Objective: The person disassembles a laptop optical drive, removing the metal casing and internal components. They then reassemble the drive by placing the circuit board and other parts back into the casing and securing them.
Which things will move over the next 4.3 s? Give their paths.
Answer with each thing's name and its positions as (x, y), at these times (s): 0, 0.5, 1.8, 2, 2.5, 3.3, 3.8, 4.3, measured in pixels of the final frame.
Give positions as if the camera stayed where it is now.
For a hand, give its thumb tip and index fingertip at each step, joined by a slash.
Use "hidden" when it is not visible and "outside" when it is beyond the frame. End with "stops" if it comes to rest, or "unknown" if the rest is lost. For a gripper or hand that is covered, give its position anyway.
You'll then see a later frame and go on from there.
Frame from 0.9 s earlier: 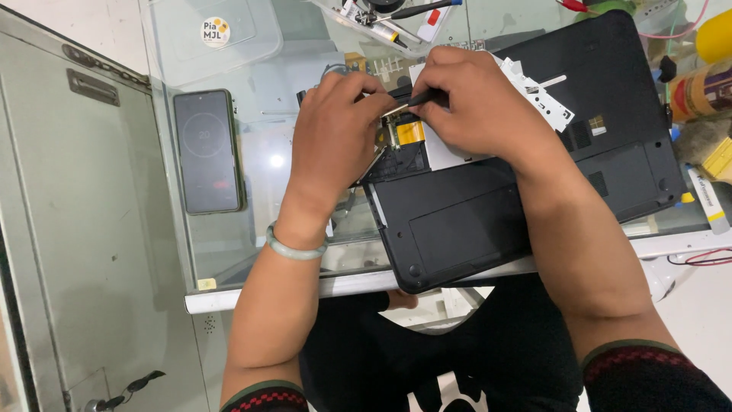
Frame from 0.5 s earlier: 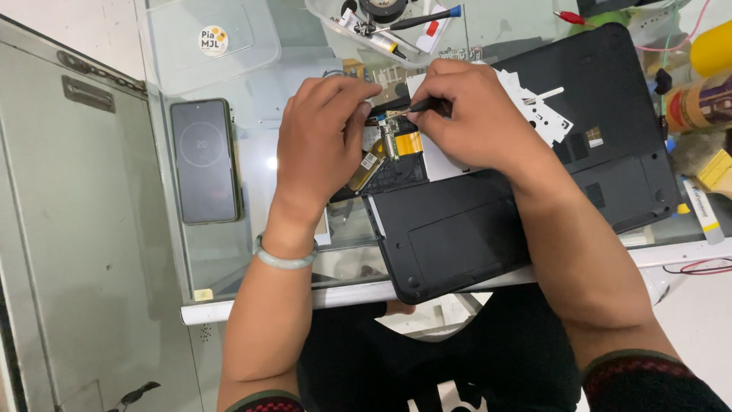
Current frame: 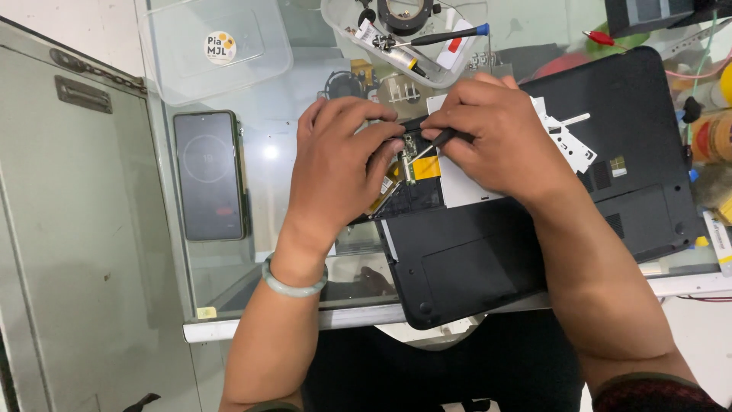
small black-handled screwdriver: (439, 140) (447, 145) (439, 138) (432, 151) (419, 179) (442, 192) (433, 205) (430, 176)
opened optical drive with black tray: (403, 185) (405, 185) (388, 179) (375, 185) (381, 188) (378, 196) stops
small green circuit board: (408, 160) (409, 158) (401, 166) (401, 166) (388, 172) (388, 183) stops
left hand: (398, 140)/(400, 132) (397, 135)/(397, 137) (315, 148)/(357, 113) (298, 161)/(346, 118) (349, 153)/(391, 133) (373, 191)/(381, 188) (380, 175)/(384, 178) (365, 140)/(364, 139)
right hand: (432, 131)/(427, 127) (426, 129)/(419, 124) (454, 122)/(424, 125) (455, 133)/(417, 137) (434, 156)/(402, 170) (400, 170)/(397, 169) (395, 191)/(388, 183) (407, 166)/(389, 150)

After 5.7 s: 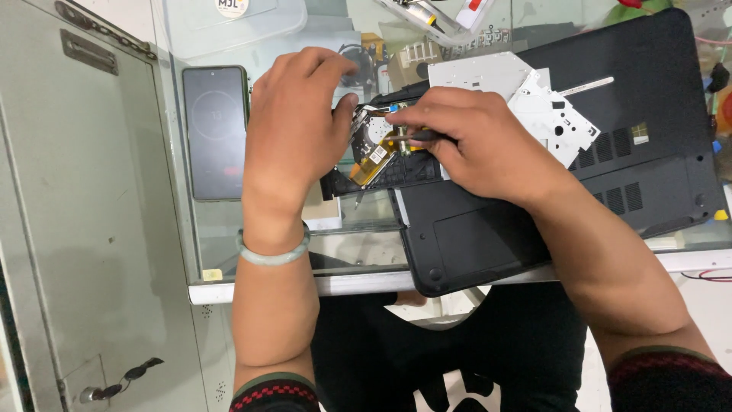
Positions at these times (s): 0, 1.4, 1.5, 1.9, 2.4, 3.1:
small black-handled screwdriver: (419, 136) (428, 139) (429, 139) (426, 130) (445, 133) (434, 146)
opened optical drive with black tray: (383, 151) (396, 161) (397, 161) (399, 161) (397, 159) (393, 159)
small green circuit board: (403, 129) (417, 136) stops
left hand: (346, 97)/(353, 72) (334, 109)/(353, 104) (333, 109)/(352, 97) (377, 132)/(385, 103) (362, 131)/(375, 107) (345, 130)/(367, 109)
right hand: (433, 134)/(390, 119) (428, 153)/(426, 142) (429, 156)/(428, 142) (437, 155)/(431, 130) (457, 149)/(477, 150) (456, 147)/(432, 145)

